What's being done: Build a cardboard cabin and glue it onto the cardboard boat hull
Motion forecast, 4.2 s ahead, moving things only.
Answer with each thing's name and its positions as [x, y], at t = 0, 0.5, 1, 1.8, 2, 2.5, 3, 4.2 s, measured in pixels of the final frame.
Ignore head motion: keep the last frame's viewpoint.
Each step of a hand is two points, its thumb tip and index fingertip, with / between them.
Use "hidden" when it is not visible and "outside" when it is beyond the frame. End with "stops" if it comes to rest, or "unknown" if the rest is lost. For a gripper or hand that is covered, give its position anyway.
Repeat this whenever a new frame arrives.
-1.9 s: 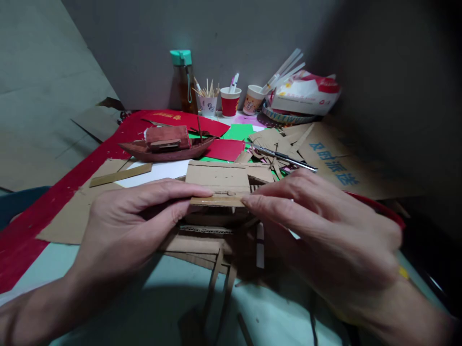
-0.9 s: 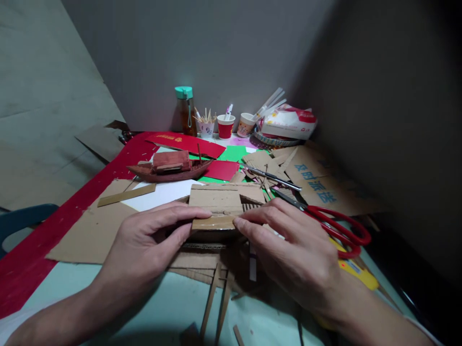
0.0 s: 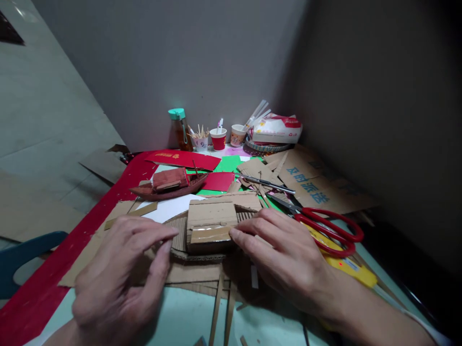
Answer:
short cardboard strip: [211, 235] [203, 279] [144, 345] [31, 295] outside [127, 284] [180, 268] hidden
long cardboard strip: [134, 213] [134, 213] [134, 213] [106, 223] [90, 223] outside [203, 344] [196, 296]
left hand: [168, 241]/[180, 232] [187, 257]/[196, 247] [132, 325]/[144, 340] [35, 274]/[56, 267] [8, 274]/[49, 258] [130, 286]/[175, 265] [202, 270]/[216, 263] [169, 297]/[177, 273]
right hand: [248, 240]/[232, 243] [258, 298]/[229, 285] [183, 275]/[189, 271] [102, 229]/[107, 216] [74, 237]/[88, 248] outside [197, 329]/outside [213, 330]/outside

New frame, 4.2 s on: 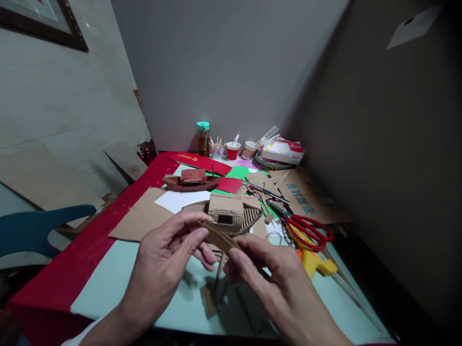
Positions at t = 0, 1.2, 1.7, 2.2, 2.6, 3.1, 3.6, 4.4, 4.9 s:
short cardboard strip: hidden hidden hidden hidden hidden hidden [270, 223] [289, 236] [292, 242]
long cardboard strip: [219, 238] [244, 266] [243, 232] [239, 203] [245, 203] [252, 201] [293, 216] [311, 228] [310, 237]
red-handled scissors: [295, 223] [295, 223] [295, 223] [293, 223] [309, 218] [363, 247] [313, 274] [335, 290] [329, 282]
left hand: [210, 229]/[214, 220] [249, 264]/[243, 285] [232, 240]/[225, 274] [237, 209]/[229, 231] [234, 208]/[236, 221] [244, 204]/[247, 215] [275, 222]/[271, 249] [305, 235]/[291, 253] [309, 244]/[291, 266]
right hand: [230, 250]/[231, 275] [255, 260]/[259, 270] [308, 209]/[296, 207] [299, 232]/[302, 226] [319, 227]/[310, 214] [336, 246]/[317, 227] [293, 297]/[280, 249] [317, 282]/[307, 283] [302, 268]/[308, 287]

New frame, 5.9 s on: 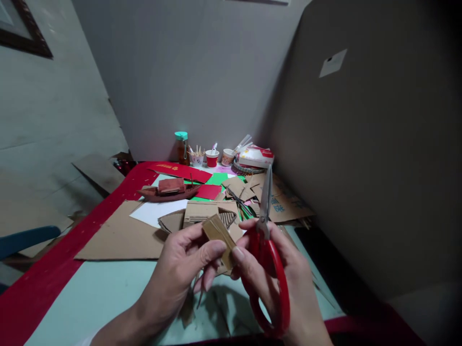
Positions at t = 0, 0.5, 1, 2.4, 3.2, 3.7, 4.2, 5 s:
short cardboard strip: [219, 242] [204, 246] [204, 249] [198, 242] [198, 245] [204, 248] [213, 258] [229, 279]
long cardboard strip: [224, 236] [209, 241] [208, 243] [204, 237] [204, 239] [209, 241] hidden hidden
red-handled scissors: [265, 242] [243, 240] [241, 244] [246, 243] [241, 298] [243, 292] [247, 296] [254, 301]
left hand: [229, 239]/[227, 247] [208, 236]/[211, 253] [203, 233]/[200, 223] [205, 235]/[207, 225] [204, 240]/[207, 228] [209, 241]/[209, 233] [216, 244]/[217, 245] [235, 266]/[240, 271]
right hand: [231, 243]/[239, 230] [211, 242]/[221, 233] [209, 244]/[220, 238] [215, 259]/[227, 240] [214, 334]/[215, 279] [222, 315]/[222, 289] unknown

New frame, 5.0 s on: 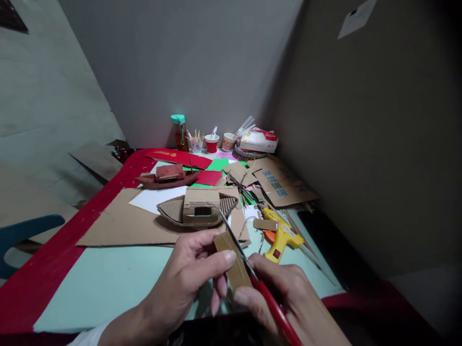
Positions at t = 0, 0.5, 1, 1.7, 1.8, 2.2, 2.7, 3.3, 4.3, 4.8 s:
short cardboard strip: [232, 263] [234, 321] [234, 272] [235, 272] [238, 273] hidden hidden hidden hidden hidden
long cardboard strip: hidden hidden hidden hidden hidden [231, 264] [244, 264] [241, 280] [244, 262] [235, 260]
red-handled scissors: [258, 284] [265, 261] [292, 246] [305, 268] [311, 269] [315, 268] [293, 246] [293, 255] [292, 262] [308, 253]
left hand: [238, 250]/[243, 255] [246, 301]/[246, 320] [235, 289]/[245, 276] [230, 272]/[229, 299] [231, 268]/[233, 300] [237, 261]/[239, 254] [229, 269]/[243, 237] [231, 295]/[239, 274] [247, 261]/[251, 274] [246, 256]/[241, 258]
right hand: [233, 281]/[239, 292] [228, 294]/[241, 247] [255, 243]/[260, 225] [255, 261]/[271, 237] [256, 262]/[274, 239] [257, 266]/[276, 236] [254, 259]/[261, 229] [247, 269]/[257, 234] [241, 273]/[265, 239] [256, 266]/[269, 236]

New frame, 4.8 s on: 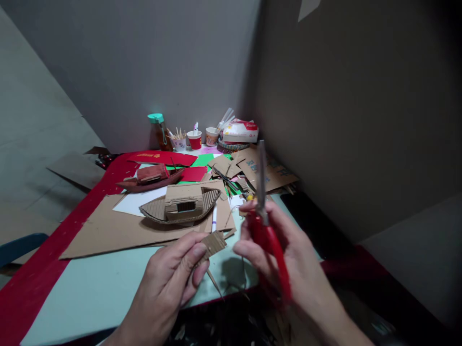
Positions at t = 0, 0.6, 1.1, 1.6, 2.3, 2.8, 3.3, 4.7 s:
long cardboard strip: [211, 246] [205, 239] [205, 240] [204, 245] [139, 231] [167, 239] [182, 209] [184, 202]
red-handled scissors: [265, 227] [245, 272] [244, 272] [247, 263] [245, 180] stops
left hand: [217, 240]/[219, 244] [209, 237]/[210, 236] [209, 236]/[209, 237] [212, 238]/[208, 244] [149, 220]/[147, 226] [173, 228]/[166, 247] [142, 198]/[149, 194] [174, 202]/[176, 198]
right hand: [225, 248]/[240, 219] [220, 307]/[224, 268] [218, 296]/[229, 281] [228, 260]/[236, 275] [244, 180]/[247, 176] [195, 235]/[180, 231] [208, 216]/[186, 213] [208, 205]/[196, 200]

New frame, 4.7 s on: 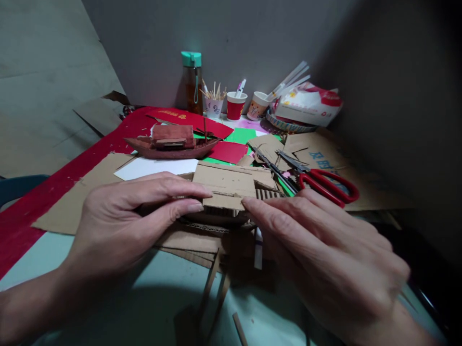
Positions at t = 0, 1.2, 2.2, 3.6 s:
long cardboard strip: [224, 202] [226, 203] [223, 202] [214, 204]
left hand: [204, 196]/[212, 192] [199, 192]/[208, 192] [196, 196]/[213, 192] [195, 203]/[188, 182]
right hand: [266, 219]/[249, 204] [269, 211]/[249, 210] [261, 213]/[246, 210] [312, 206]/[303, 214]

